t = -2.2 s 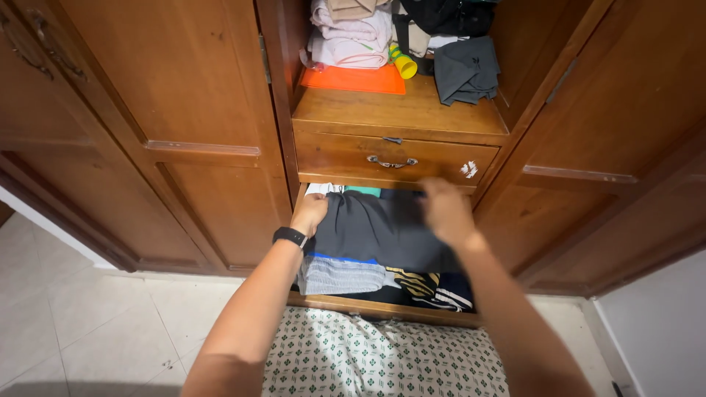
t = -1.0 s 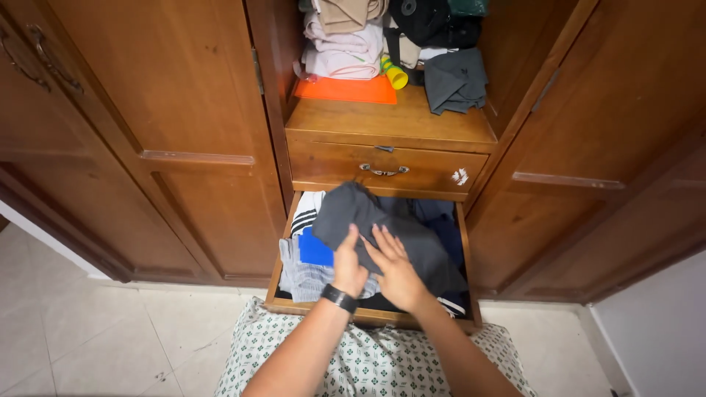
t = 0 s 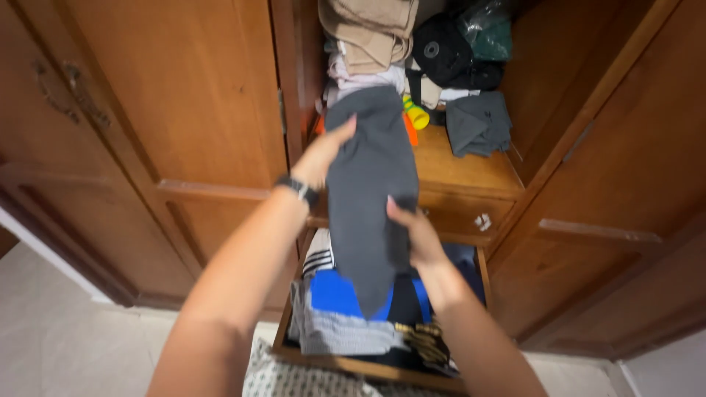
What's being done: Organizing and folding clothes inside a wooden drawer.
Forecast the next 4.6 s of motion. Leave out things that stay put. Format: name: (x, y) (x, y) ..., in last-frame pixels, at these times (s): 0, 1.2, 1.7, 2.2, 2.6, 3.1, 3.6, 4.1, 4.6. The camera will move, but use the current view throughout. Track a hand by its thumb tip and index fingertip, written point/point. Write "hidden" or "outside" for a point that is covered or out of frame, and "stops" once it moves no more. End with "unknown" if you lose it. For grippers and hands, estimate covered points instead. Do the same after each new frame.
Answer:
dark charcoal garment: (372, 193) (338, 122) (339, 112) (341, 110) (338, 110) (340, 128) stops
gray-green drawstring shorts: (478, 122) (478, 122) (478, 122) (478, 122) (471, 125) (445, 150) (393, 287) (390, 315) (379, 327)
left hand: (353, 120)/(368, 128) (326, 176)/(342, 142) (334, 151)/(337, 135) (347, 145)/(352, 126) (344, 149)/(348, 130) (376, 171)/(371, 153) (349, 277)/(343, 266) (376, 345)/(369, 313) (336, 314)/(334, 297)
right hand: (389, 205)/(384, 196) (351, 137)/(366, 124) (352, 145)/(361, 129) (383, 147)/(392, 129) (450, 156)/(468, 136) (487, 151)/(477, 149) (470, 244)/(452, 239) (422, 281)/(440, 260) (423, 301)/(453, 272)

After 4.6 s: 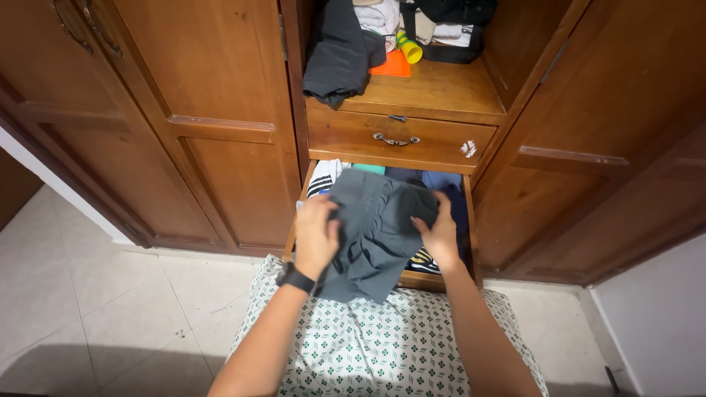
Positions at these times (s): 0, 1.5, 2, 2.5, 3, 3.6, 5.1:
gray-green drawstring shorts: (375, 232) (381, 224) (385, 221) (372, 242) (360, 239) (381, 197) (400, 192)
left hand: (338, 226)/(335, 210) (328, 207)/(333, 183) (320, 187)/(311, 173) (305, 155)/(322, 144) (354, 178)/(355, 183) (352, 151)/(336, 113) (393, 149)/(404, 107)
right hand: (414, 218)/(441, 192) (491, 150)/(488, 154) (479, 166)/(481, 164) (477, 233)/(468, 221) (403, 174)/(400, 166) (450, 133)/(456, 112) (417, 103)/(422, 93)

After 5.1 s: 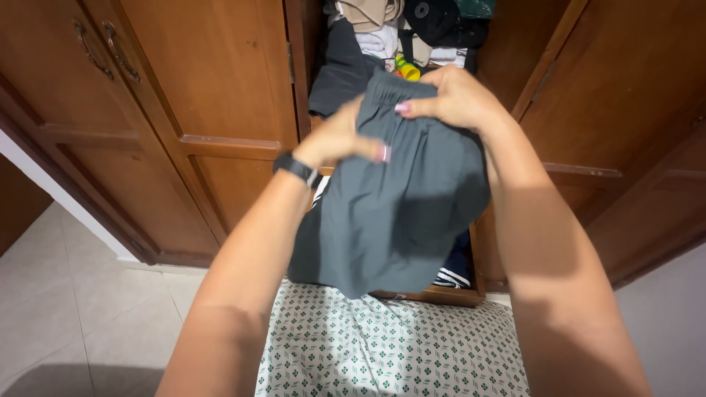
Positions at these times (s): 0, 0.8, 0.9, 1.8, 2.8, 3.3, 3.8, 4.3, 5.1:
gray-green drawstring shorts: (392, 193) (376, 244) (378, 246) (380, 253) (376, 243) (374, 242) (394, 239) stops
left hand: (383, 155)/(392, 116) (303, 193)/(303, 183) (307, 197)/(307, 187) (310, 226)/(302, 214) (305, 220)/(298, 215) (304, 222)/(293, 209) (340, 233)/(336, 212) (343, 255)/(344, 229) (340, 229)/(321, 210)
right hand: (403, 112)/(408, 104) (461, 211)/(459, 217) (462, 218)/(460, 225) (462, 222)/(457, 227) (456, 224)/(451, 229) stops

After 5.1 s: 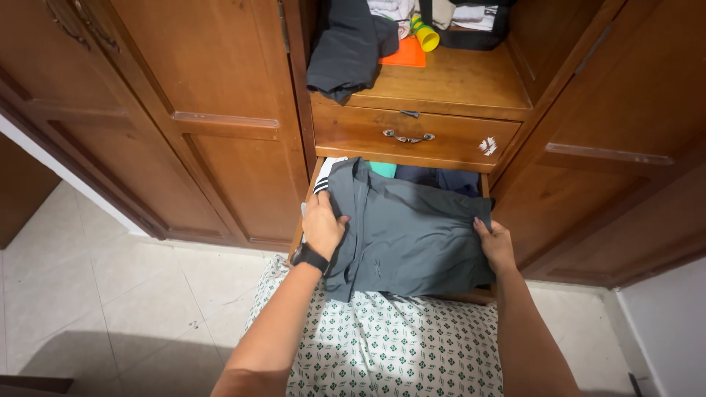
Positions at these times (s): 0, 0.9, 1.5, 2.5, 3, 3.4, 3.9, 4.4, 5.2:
gray-green drawstring shorts: (405, 234) (405, 227) (431, 223) (375, 219) (366, 241) (391, 215) (389, 203) (393, 197) (390, 192)
left hand: (348, 218)/(327, 197) (350, 213)/(319, 191) (366, 218)/(345, 192) (339, 205)/(337, 196) (364, 210)/(373, 193) (343, 202)/(351, 186) (352, 228)/(361, 220) (359, 202)/(356, 191) (372, 201)/(384, 183)
right hand: (475, 218)/(470, 224) (477, 214)/(471, 218) (511, 183)/(507, 189) (332, 233)/(348, 199) (375, 211)/(344, 150) (415, 185)/(415, 152) (429, 243)/(427, 213) (430, 204)/(444, 184) (416, 203)/(412, 188)

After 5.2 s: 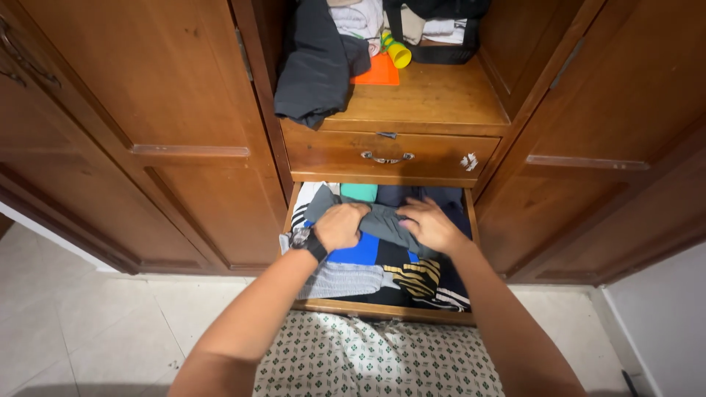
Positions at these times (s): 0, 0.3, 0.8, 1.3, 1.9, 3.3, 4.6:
gray-green drawstring shorts: (375, 221) (372, 209) (370, 179) (380, 212) (370, 233) (311, 67) (309, 69)
blue and black shorts: (364, 251) (364, 251) (364, 251) (364, 251) (364, 251) (364, 251) (355, 205)
left hand: (357, 231)/(368, 211) (358, 214)/(367, 203) (356, 184)/(361, 170) (360, 184)/(360, 172) (356, 196)/(359, 188) (319, 94)/(300, 65) (345, 209)/(341, 199)
right hand: (403, 230)/(397, 214) (399, 235)/(399, 213) (380, 232)/(391, 209) (384, 228)/(378, 208) (376, 241)/(374, 214) (321, 58)/(324, 35) (389, 208)/(414, 189)

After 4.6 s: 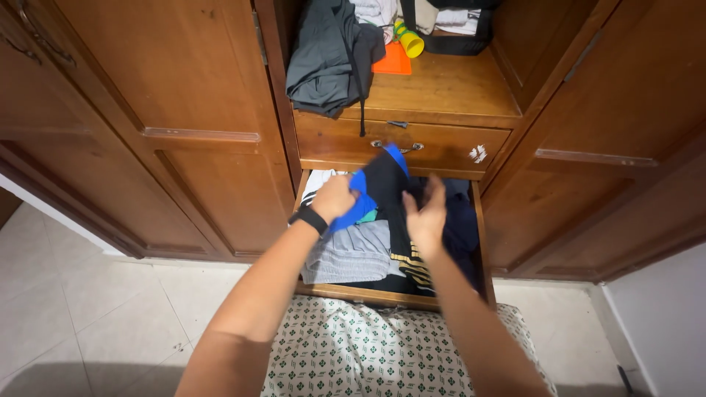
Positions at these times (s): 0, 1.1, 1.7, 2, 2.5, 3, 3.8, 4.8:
blue and black shorts: (373, 187) (390, 164) (487, 58) (501, 46) (489, 48) stops
rolled teal garment: (368, 216) (368, 216) (368, 216) (368, 216) (368, 216) (366, 191) (366, 200) (460, 67)
left hand: (356, 195)/(352, 185) (397, 157)/(385, 143) (475, 62)/(477, 44) (462, 58)/(468, 44) (360, 153)/(369, 148) (337, 195)/(345, 181) (365, 176)/(365, 168) (460, 59)/(457, 42)
right hand: (402, 194)/(428, 176) (398, 186)/(418, 160) (482, 75)/(498, 48) (466, 82)/(480, 57) (452, 89)/(464, 63) (354, 185)/(367, 189) (360, 202)/(368, 187) (480, 49)/(490, 49)

